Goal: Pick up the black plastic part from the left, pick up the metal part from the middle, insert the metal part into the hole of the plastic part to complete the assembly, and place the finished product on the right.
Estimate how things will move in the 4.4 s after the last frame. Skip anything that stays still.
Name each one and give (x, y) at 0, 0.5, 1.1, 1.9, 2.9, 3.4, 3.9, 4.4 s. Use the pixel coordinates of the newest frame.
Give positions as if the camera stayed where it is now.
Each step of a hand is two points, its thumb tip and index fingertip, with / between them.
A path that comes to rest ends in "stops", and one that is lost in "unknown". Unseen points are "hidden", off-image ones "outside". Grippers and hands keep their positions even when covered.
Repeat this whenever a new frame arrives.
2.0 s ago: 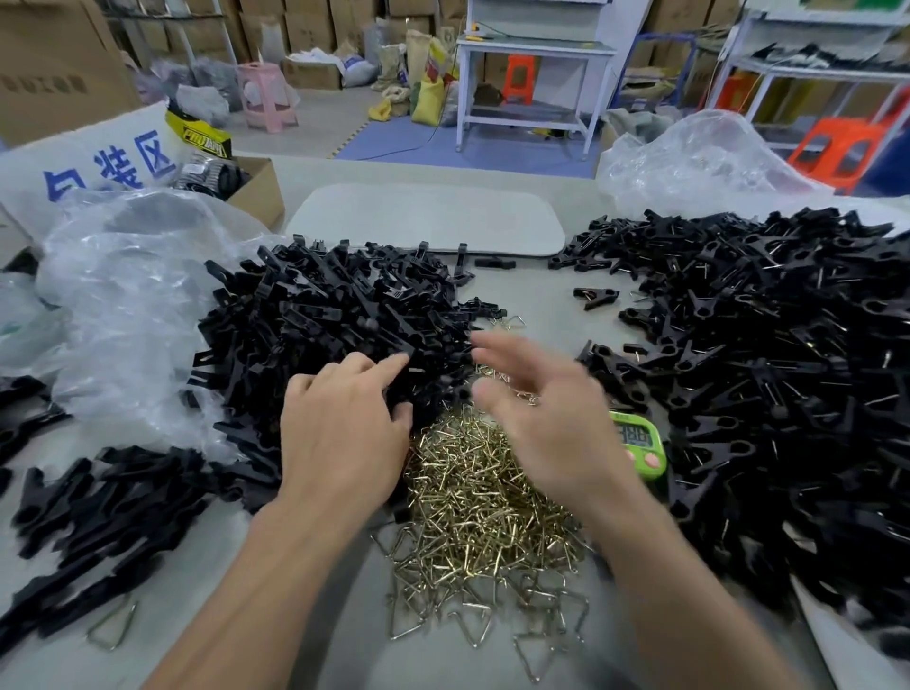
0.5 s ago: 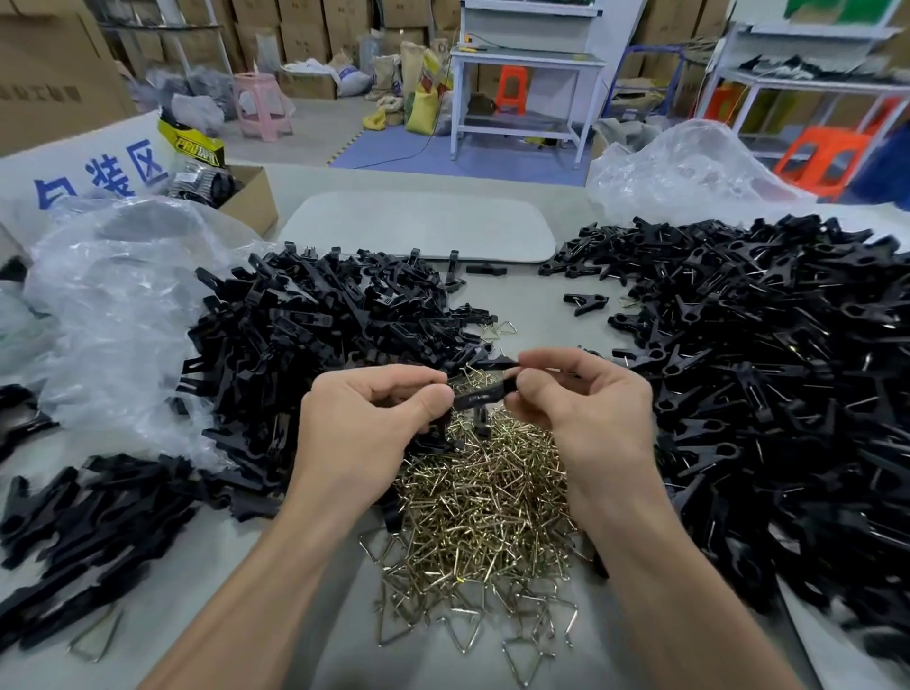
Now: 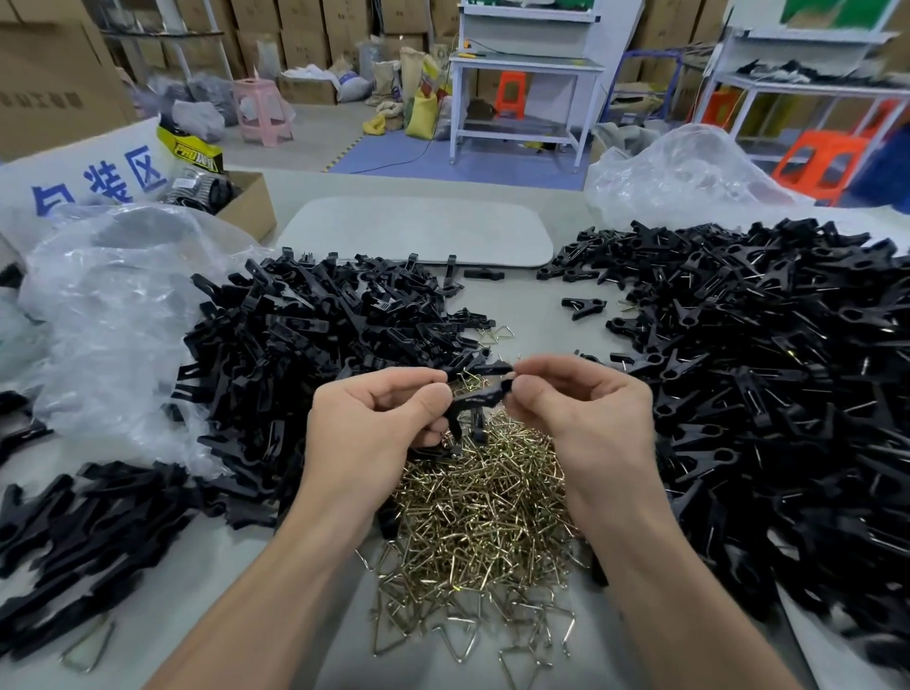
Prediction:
black plastic clip half: (481, 400) (491, 391) (462, 405) (453, 378) (449, 389) (456, 399) (464, 393) (490, 404)
black plastic clip half: (454, 424) (474, 447) (452, 440) (453, 361) (450, 371) (457, 382) (464, 375) (490, 384)
brass wire spring: hidden hidden hidden hidden hidden (518, 413) (528, 378) (496, 401)
left hand: (445, 393)/(448, 376) (464, 408)/(473, 397) (458, 400)/(454, 372) (435, 387)/(435, 350) (429, 387)/(431, 358) (436, 394)/(439, 366) (440, 396)/(446, 362) (471, 406)/(472, 363)
right hand: (505, 388)/(512, 367) (486, 415)/(478, 379) (454, 424)/(465, 400) (519, 397)/(505, 387) (513, 410)/(513, 416) (524, 396)/(518, 394) (523, 379)/(537, 378) (499, 401)/(511, 353)

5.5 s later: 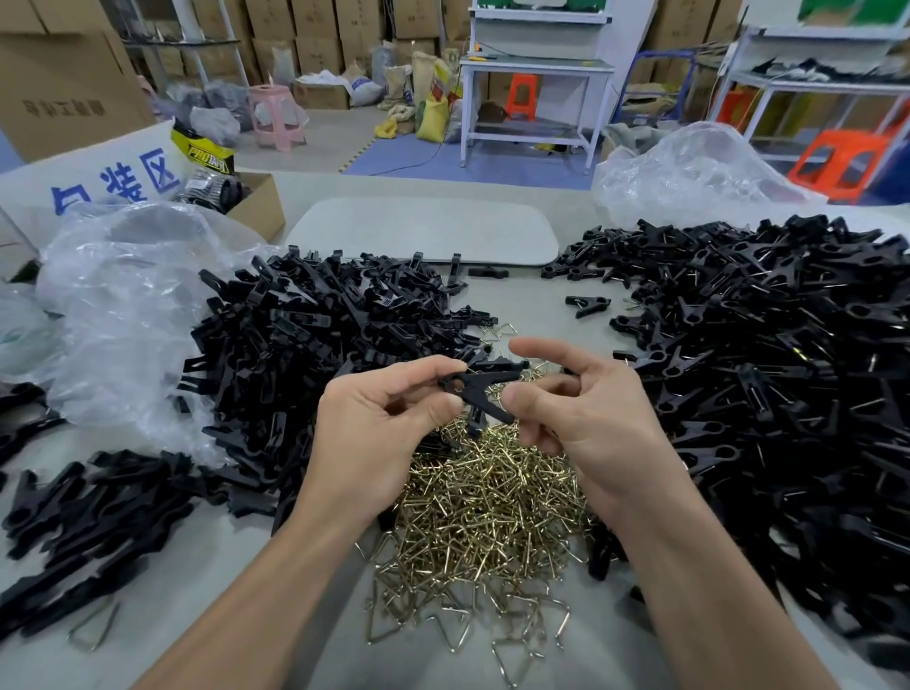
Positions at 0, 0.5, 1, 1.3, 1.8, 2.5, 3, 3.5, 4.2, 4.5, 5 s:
black plastic clip half: (482, 398) (482, 397) (484, 394) (485, 398) (487, 399) (482, 401) (485, 402) (486, 393) outside hidden hidden
black plastic clip half: (476, 423) (476, 423) (476, 423) (476, 423) (476, 423) (476, 423) (476, 423) (476, 423) (476, 423) (483, 418) (494, 411)
black plastic clip half: hidden hidden hidden hidden hidden hidden hidden hidden (413, 413) (417, 425) (433, 397)
left hand: (466, 399)/(468, 354) (467, 401)/(465, 357) (467, 401)/(466, 353) (470, 405)/(474, 360) (470, 400)/(482, 360) (466, 398)/(481, 357) (467, 404)/(481, 359) (459, 392)/(457, 333) (423, 403)/(436, 380) (424, 412)/(446, 409) (413, 384)/(448, 382)
right hand: (497, 397)/(507, 344) (498, 393)/(506, 350) (507, 386)/(499, 351) (513, 390)/(497, 347) (512, 386)/(497, 353) (512, 386)/(503, 343) (501, 394)/(492, 346) (495, 369)/(455, 391) (543, 337)/(541, 321) (461, 421)/(455, 409) (523, 377)/(506, 377)

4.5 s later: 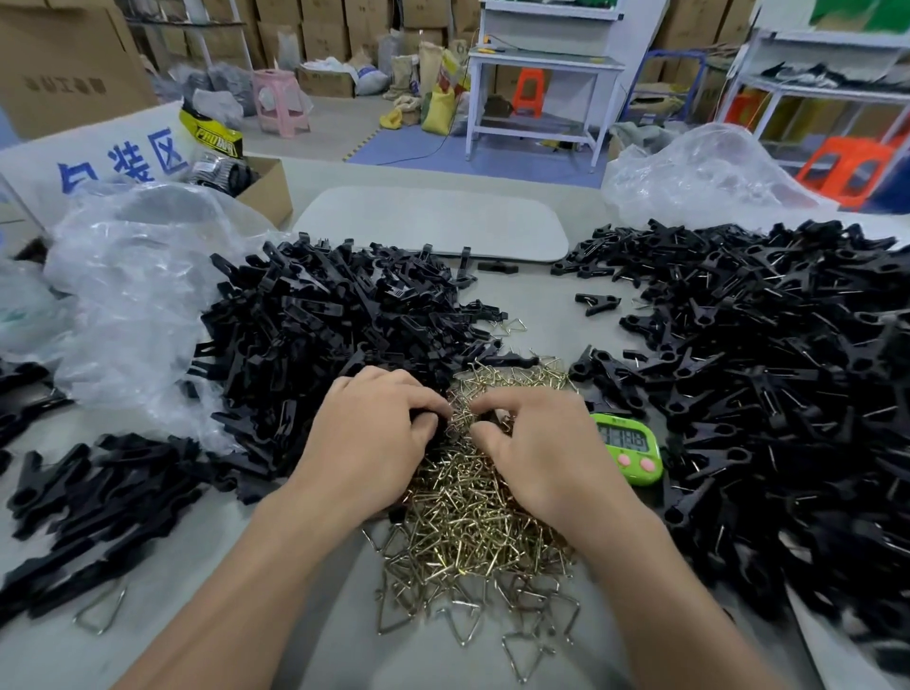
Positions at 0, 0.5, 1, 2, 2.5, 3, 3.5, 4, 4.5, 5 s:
black plastic clip half: (494, 411) (508, 407) (503, 417) (485, 406) (490, 390) (491, 392) (458, 383) stops
black plastic clip half: (427, 418) (445, 391) (474, 396) (458, 395) (478, 380) (483, 383) (448, 373) (453, 372) stops
left hand: (435, 405)/(456, 403) (425, 377)/(461, 376) (459, 409)/(462, 363) (462, 427)/(458, 333) (476, 400)/(481, 360) (481, 402)/(483, 364) (447, 380)/(439, 353) (444, 378)/(443, 354) (448, 386)/(450, 364) (450, 388)/(452, 366)
right hand: (472, 416)/(466, 403) (537, 373)/(521, 373) (522, 397)/(512, 392) (468, 417)/(454, 393) (474, 409)/(464, 392) (471, 413)/(469, 413) (526, 383)/(517, 339) (532, 399)/(521, 396) (526, 391)/(526, 390) (549, 375)/(538, 377)

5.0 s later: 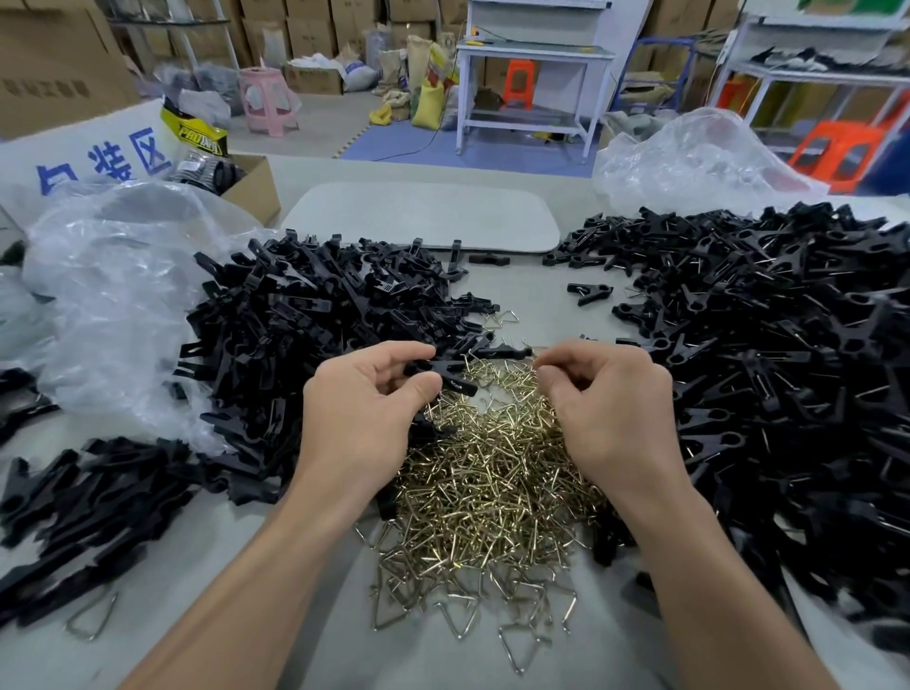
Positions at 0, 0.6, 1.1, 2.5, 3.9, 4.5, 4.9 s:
black plastic clip half: (451, 378) (450, 376) (445, 371) (444, 370) (495, 395) (498, 381) (532, 373)
black plastic clip half: (448, 367) (448, 364) (442, 359) (444, 357) (500, 382) (504, 368) (529, 365)
brass wire spring: hidden hidden hidden (490, 323) (507, 398) hidden hidden
left hand: (442, 382)/(443, 359) (441, 379)/(441, 354) (435, 374)/(435, 347) (435, 373)/(435, 335) (487, 416)/(492, 369) (496, 397)/(484, 341) (402, 347)/(406, 315)
right hand: (542, 366)/(530, 368) (517, 358)/(486, 355) (487, 348)/(474, 361) (506, 318)/(498, 324) (504, 396)/(505, 363) (507, 374)/(466, 378) (545, 366)/(511, 373)

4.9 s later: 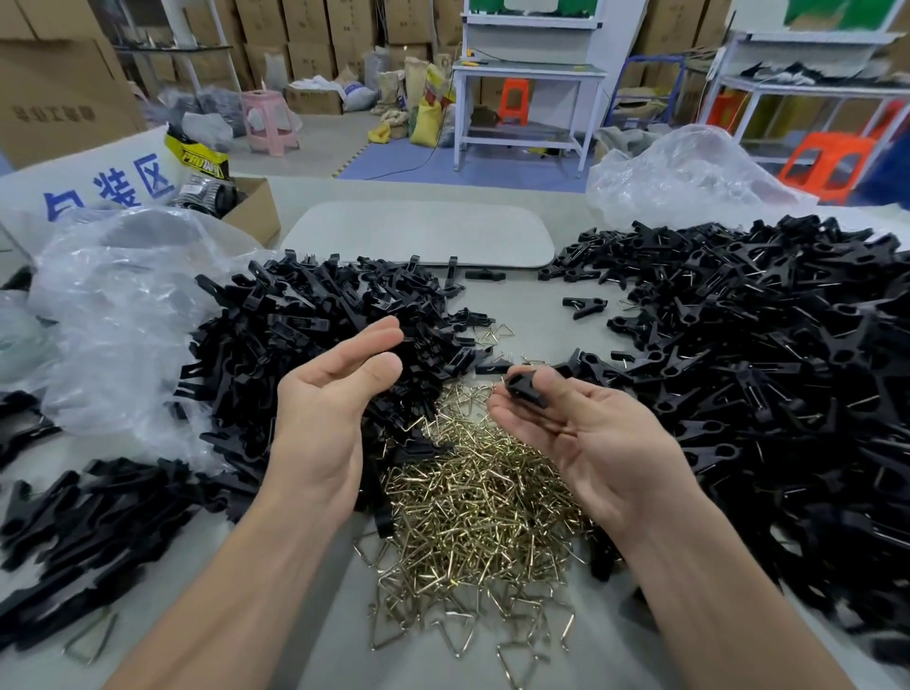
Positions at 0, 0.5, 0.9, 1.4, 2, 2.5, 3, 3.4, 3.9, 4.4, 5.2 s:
black plastic clip half: hidden hidden hidden (464, 377) (483, 388) (483, 401) (488, 407) (485, 416) (481, 421) (485, 399) (486, 419)
black plastic clip half: hidden hidden (408, 400) (373, 370) (449, 409) (450, 416) (472, 413) (472, 421) (471, 422) (461, 396) (469, 414)
left hand: (398, 364)/(401, 333) (401, 392)/(386, 326) (398, 409)/(415, 379) (386, 354)/(389, 321) (455, 428)/(472, 386) (475, 426)/(474, 391) (479, 430)/(487, 393) (479, 432)/(496, 398) (484, 432)/(498, 416) (479, 414)/(490, 388) (490, 424)/(500, 384)
right hand: (538, 381)/(506, 389) (601, 319)/(568, 303) (435, 434)/(420, 415) (483, 386)/(471, 391) (476, 400)/(478, 383) (466, 417)/(465, 389) (467, 422)/(476, 401) (467, 433)/(475, 382) (480, 437)/(471, 378) (473, 415)/(458, 389) (476, 437)/(471, 431)

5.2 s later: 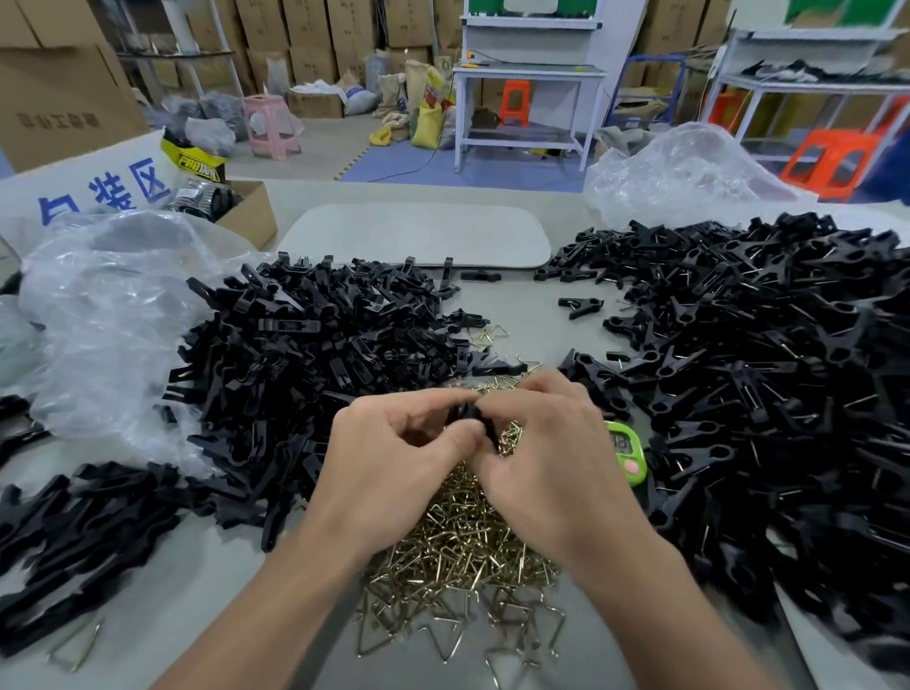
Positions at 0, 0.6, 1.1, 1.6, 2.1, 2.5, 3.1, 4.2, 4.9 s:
black plastic clip half: (476, 418) (478, 405) (479, 415) (461, 411) (451, 409) (442, 397) (450, 408) (480, 416) (444, 397)
black plastic clip half: (459, 414) (459, 395) (463, 407) (442, 400) (454, 396) (442, 383) (451, 394) (477, 403) (444, 381)
brass wire spring: hidden hidden hidden hidden hidden hidden (526, 380) (497, 405) (526, 412)
left hand: (480, 424)/(490, 384) (459, 418)/(478, 395) (468, 424)/(471, 380) (450, 408)/(459, 382) (449, 414)/(471, 383) (432, 402)/(431, 352) (438, 416)/(448, 370) (470, 430)/(490, 402) (442, 410)/(438, 357)
right hand: (467, 436)/(461, 431) (472, 412)/(462, 387) (476, 425)/(484, 438) (449, 438)/(456, 402) (489, 399)/(496, 358) (511, 416)/(506, 416) (529, 386)/(519, 379) (498, 397)/(497, 382) (529, 401)/(518, 411)

